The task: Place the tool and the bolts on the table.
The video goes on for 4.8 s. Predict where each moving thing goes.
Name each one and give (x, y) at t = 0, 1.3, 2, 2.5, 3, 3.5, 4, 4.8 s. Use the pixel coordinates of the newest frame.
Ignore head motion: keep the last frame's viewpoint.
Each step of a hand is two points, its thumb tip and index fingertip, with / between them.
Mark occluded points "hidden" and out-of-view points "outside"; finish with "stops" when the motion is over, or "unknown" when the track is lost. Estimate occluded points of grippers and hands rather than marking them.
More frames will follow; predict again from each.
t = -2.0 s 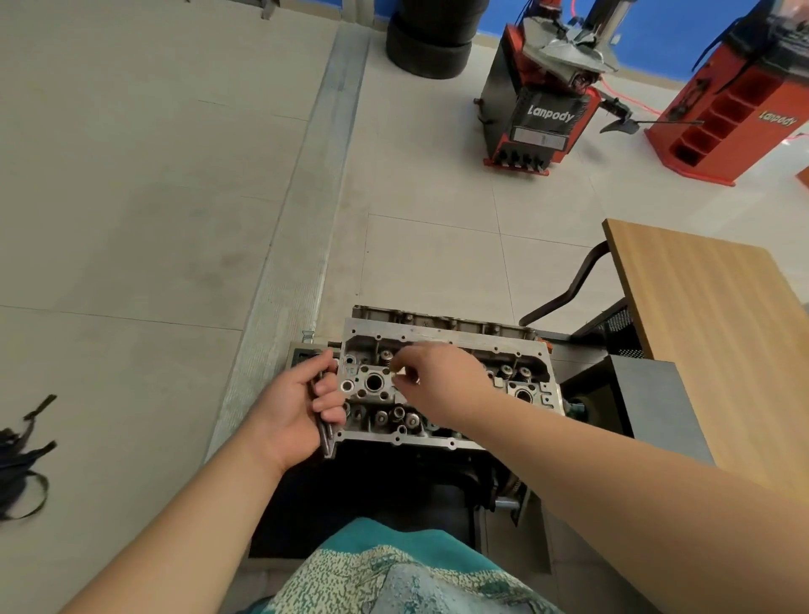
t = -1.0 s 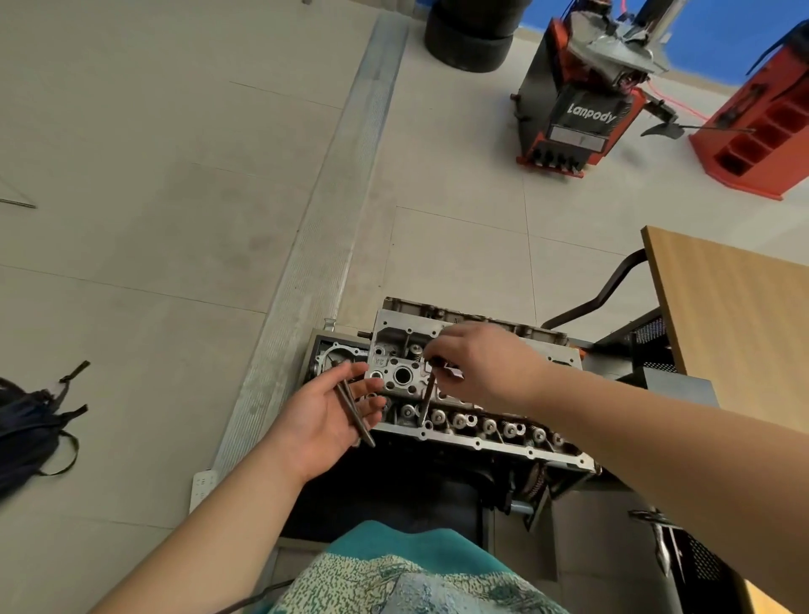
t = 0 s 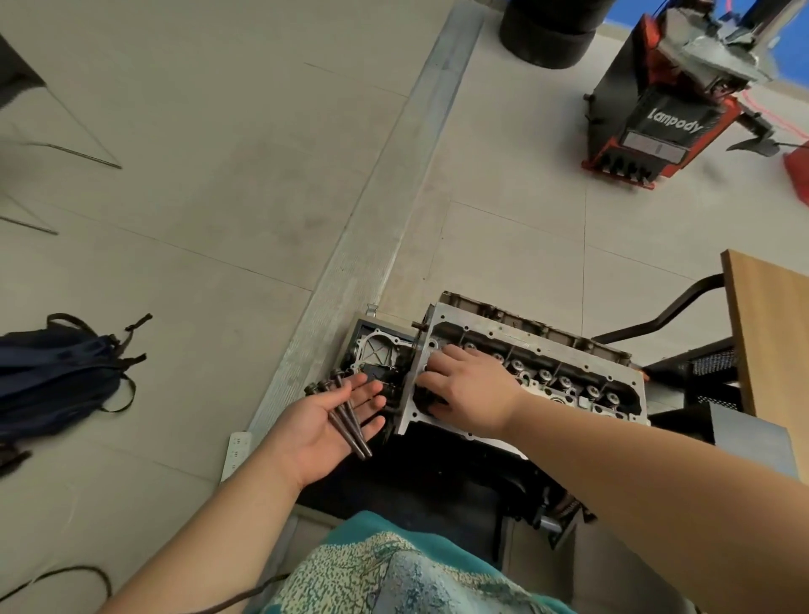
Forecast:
bunch of long dark bolts: (345, 420) (395, 401) (384, 403) (416, 389) (483, 373) outside outside outside
left hand: (356, 387)/(372, 378) (387, 363)/(394, 364) (379, 370)/(394, 367) (404, 354)/(418, 354) (434, 339)/(463, 348) (730, 421)/(695, 428) outside outside
right hand: (431, 404)/(424, 381) (427, 393)/(425, 373) (423, 407)/(425, 388) (429, 392)/(427, 370) (444, 316)/(441, 314) (685, 436)/(659, 412) outside outside

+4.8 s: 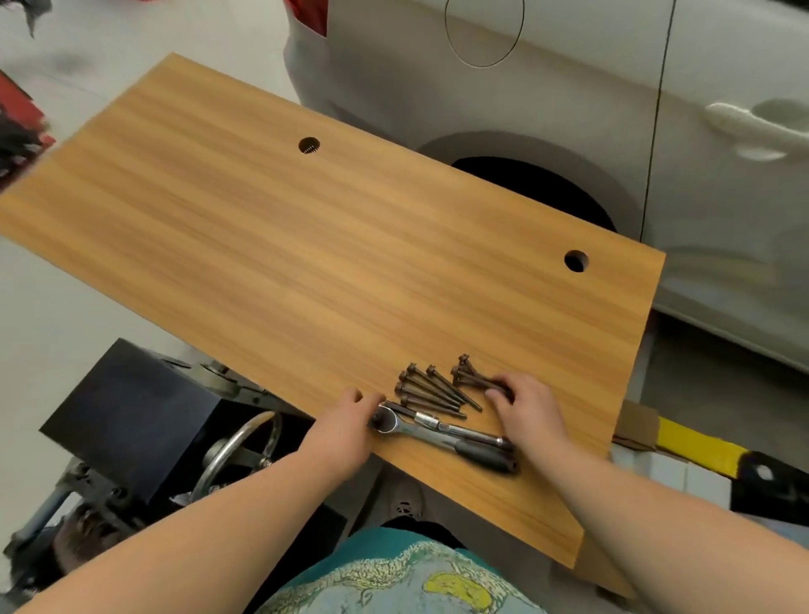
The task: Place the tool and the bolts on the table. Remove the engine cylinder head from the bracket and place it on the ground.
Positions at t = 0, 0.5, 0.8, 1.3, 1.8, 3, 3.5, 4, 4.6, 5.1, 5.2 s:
bunch of long dark bolts: (480, 381) (476, 391) (473, 392) (310, 490) hidden hidden hidden hidden hidden hidden hidden
left hand: (364, 432)/(381, 391) (376, 432)/(375, 386) (328, 475)/(313, 425) outside outside outside outside outside outside outside outside
right hand: (489, 387)/(493, 375) (478, 405)/(489, 379) (474, 398)/(493, 374) (100, 556)/(94, 547) outside outside outside/(10, 582) outside outside outside outside

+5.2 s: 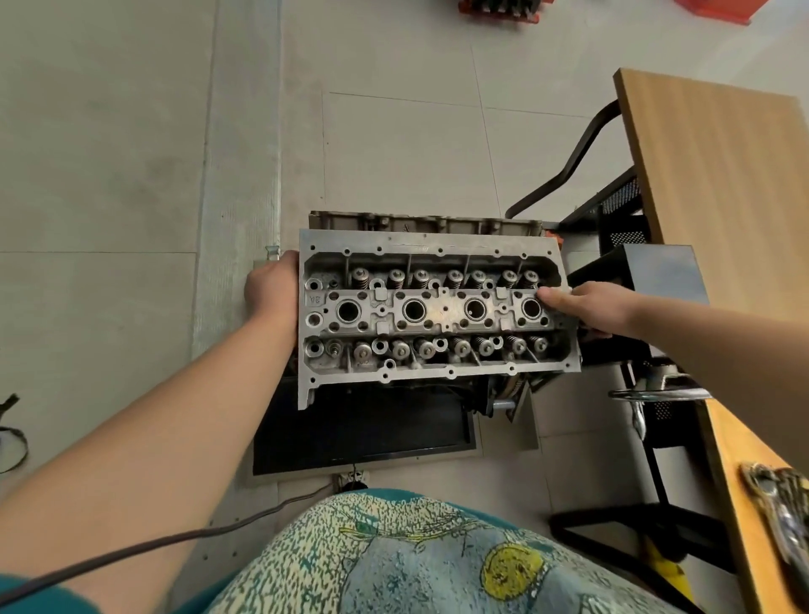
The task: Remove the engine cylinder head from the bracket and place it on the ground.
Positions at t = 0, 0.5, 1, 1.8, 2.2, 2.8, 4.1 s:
silver engine cylinder head: (441, 306) (444, 343) (448, 516) (399, 546) (392, 480) (389, 424) (397, 414)
left hand: (296, 256)/(300, 278) (291, 279)/(293, 299) (233, 468)/(248, 491) (293, 516)/(303, 524) (310, 458)/(313, 457) (319, 405)/(323, 399) (326, 408)/(322, 413)
right hand: (537, 288)/(559, 325) (552, 327)/(583, 370) (572, 479)/(595, 489) (466, 522)/(492, 531) (446, 463)/(467, 474) (433, 415)/(445, 414) (440, 409)/(458, 416)

